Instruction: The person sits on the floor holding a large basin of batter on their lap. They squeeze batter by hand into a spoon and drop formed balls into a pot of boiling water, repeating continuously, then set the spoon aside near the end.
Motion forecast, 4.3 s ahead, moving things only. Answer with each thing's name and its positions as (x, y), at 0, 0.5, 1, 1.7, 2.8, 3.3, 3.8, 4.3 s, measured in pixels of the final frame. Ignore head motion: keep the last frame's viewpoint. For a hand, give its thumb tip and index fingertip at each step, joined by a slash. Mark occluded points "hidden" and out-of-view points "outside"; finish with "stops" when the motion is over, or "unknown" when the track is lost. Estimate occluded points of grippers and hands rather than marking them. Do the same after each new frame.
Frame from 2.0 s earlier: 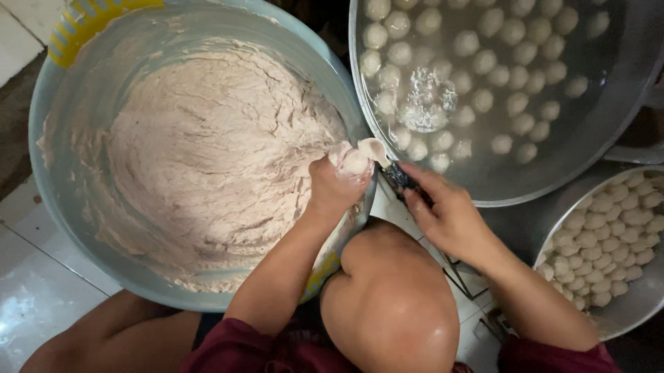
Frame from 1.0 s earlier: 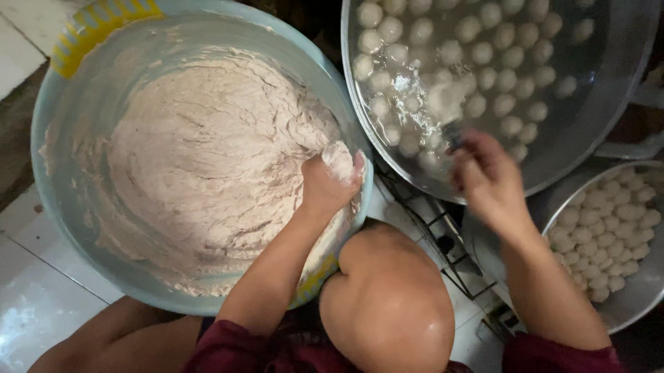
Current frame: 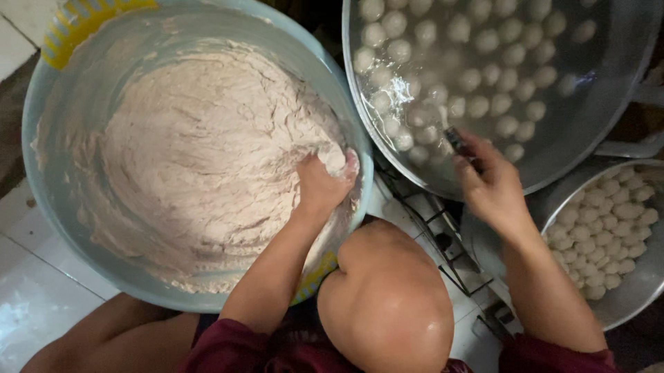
metal spoon with black wrapped handle: (451, 135) (384, 184) (442, 126) (394, 171) (387, 174) (440, 150) (401, 174) (389, 177)
left hand: (350, 152)/(344, 158) (374, 171)/(368, 163) (340, 158)/(312, 154) (365, 162)/(353, 158) (366, 170)/(358, 162) (343, 159)/(324, 155) (363, 163)/(353, 165) (348, 151)/(329, 145)
right hand: (458, 159)/(456, 133) (398, 204)/(389, 177) (446, 149)/(442, 127) (414, 192)/(405, 169) (405, 196)/(396, 170) (447, 174)/(440, 151) (419, 194)/(412, 169) (409, 192)/(396, 174)

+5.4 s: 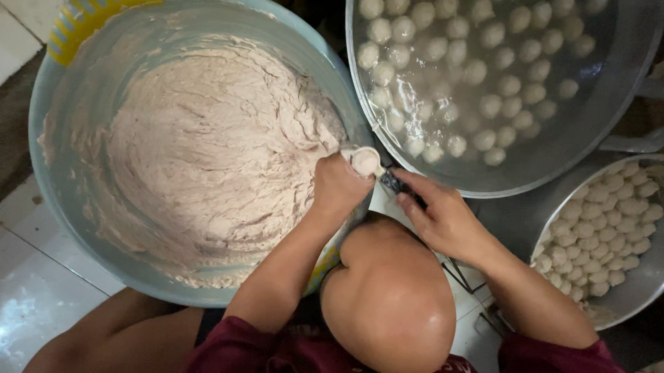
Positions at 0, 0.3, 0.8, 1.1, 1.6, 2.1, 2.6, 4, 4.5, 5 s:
metal spoon with black wrapped handle: (387, 177) (404, 171) (413, 166) (387, 182) (450, 146) (397, 170) (415, 167) (418, 163) (421, 165) (390, 182)
left hand: (371, 168)/(361, 154) (355, 157)/(338, 153) (366, 158)/(352, 161) (374, 169)/(367, 161) (352, 157)/(337, 153) (376, 166)/(365, 163) (345, 162)/(323, 146) (349, 160)/(324, 161) (366, 159)/(354, 165) (354, 165)/(339, 165)
right hand: (404, 198)/(398, 172) (424, 191)/(415, 165) (429, 187)/(427, 159) (403, 203)/(394, 175) (463, 175)/(464, 141) (411, 196)/(407, 163) (433, 184)/(419, 168) (435, 185)/(427, 164) (436, 184)/(430, 162) (412, 198)/(399, 180)

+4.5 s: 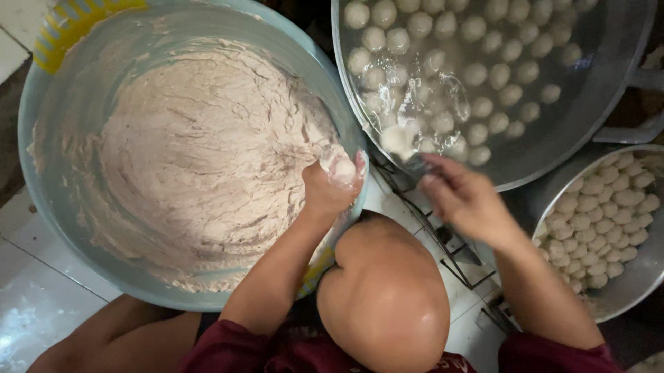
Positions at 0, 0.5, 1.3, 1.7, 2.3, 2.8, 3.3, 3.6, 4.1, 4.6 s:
metal spoon with black wrapped handle: (414, 162) (384, 180) (483, 106) (384, 172) (434, 144) (376, 181) (431, 130) (422, 152) (376, 176) (433, 92)
left hand: (360, 157)/(347, 164) (348, 164)/(333, 165) (353, 152)/(349, 153) (366, 167)/(357, 158) (348, 155)/(336, 159) (362, 171)/(354, 163) (344, 158)/(329, 157) (353, 156)/(341, 168) (355, 165)/(340, 155) (343, 162)/(332, 161)
right hand: (430, 181)/(423, 158) (406, 195)/(393, 178) (480, 137)/(486, 123) (402, 193)/(394, 165) (447, 163)/(447, 134) (395, 201)/(385, 174) (445, 159)/(438, 125) (433, 174)/(428, 147) (395, 191)/(379, 171) (438, 120)/(444, 90)

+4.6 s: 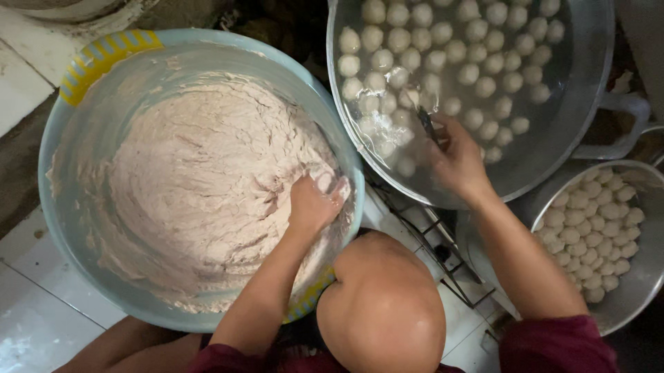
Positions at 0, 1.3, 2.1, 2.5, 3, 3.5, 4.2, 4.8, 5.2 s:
metal spoon with black wrapped handle: (423, 117) (410, 112) (372, 184) (425, 121) (372, 192) (395, 151) (448, 134) (389, 187) (376, 197)
left hand: (341, 184)/(331, 182) (343, 178)/(333, 183) (340, 184)/(326, 173) (342, 179)/(335, 179) (353, 187)/(345, 178) (328, 179)/(321, 184) (314, 151)/(283, 151) (355, 177)/(342, 182) (354, 184)/(349, 180)
right hand: (429, 143)/(433, 115) (419, 133)/(424, 112) (398, 199)/(389, 184) (431, 141)/(434, 114) (394, 212)/(379, 183) (411, 171)/(402, 147) (449, 152)/(456, 132) (408, 203)/(401, 183) (398, 214)/(386, 192)

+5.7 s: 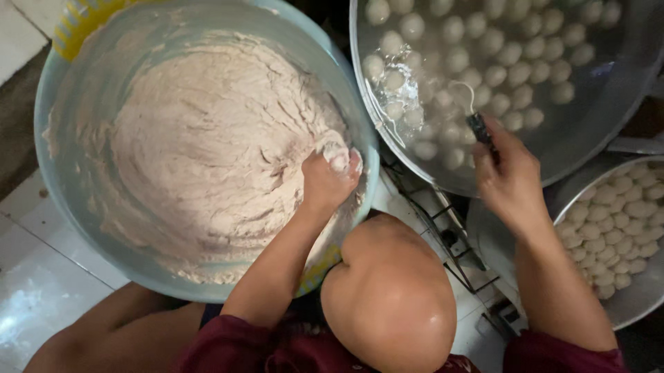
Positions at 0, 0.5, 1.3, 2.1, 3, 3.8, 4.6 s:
metal spoon with black wrapped handle: (474, 120) (387, 183) (409, 167) (464, 132) (390, 159) (466, 76) (410, 113)
left hand: (355, 154)/(349, 158) (376, 169)/(368, 162) (368, 162)/(356, 166) (355, 159)/(338, 157) (352, 144)/(329, 130) (361, 137)/(350, 141) (353, 145)/(335, 144)
right hand: (474, 150)/(476, 123) (404, 201)/(394, 175) (428, 189)/(425, 163) (470, 157)/(474, 131) (413, 175)/(394, 165) (473, 107)/(474, 89) (425, 133)/(423, 110)

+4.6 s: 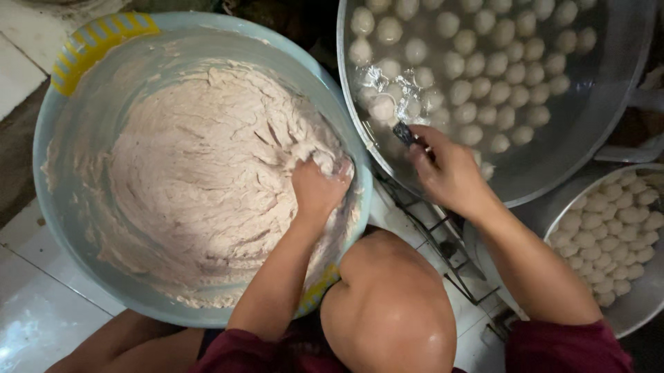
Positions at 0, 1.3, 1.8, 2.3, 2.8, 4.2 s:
metal spoon with black wrapped handle: (400, 130) (412, 84) (377, 178) (402, 126) (404, 112) (405, 145)
left hand: (346, 162)/(328, 161) (349, 165)/(340, 171) (359, 170)/(354, 165) (345, 169)/(331, 165) (343, 154)/(336, 160) (353, 165)/(344, 170)
right hand: (415, 149)/(413, 127) (423, 109)/(428, 82) (397, 196)/(390, 172) (415, 144)/(405, 131) (419, 130)/(415, 109) (423, 169)/(420, 153)

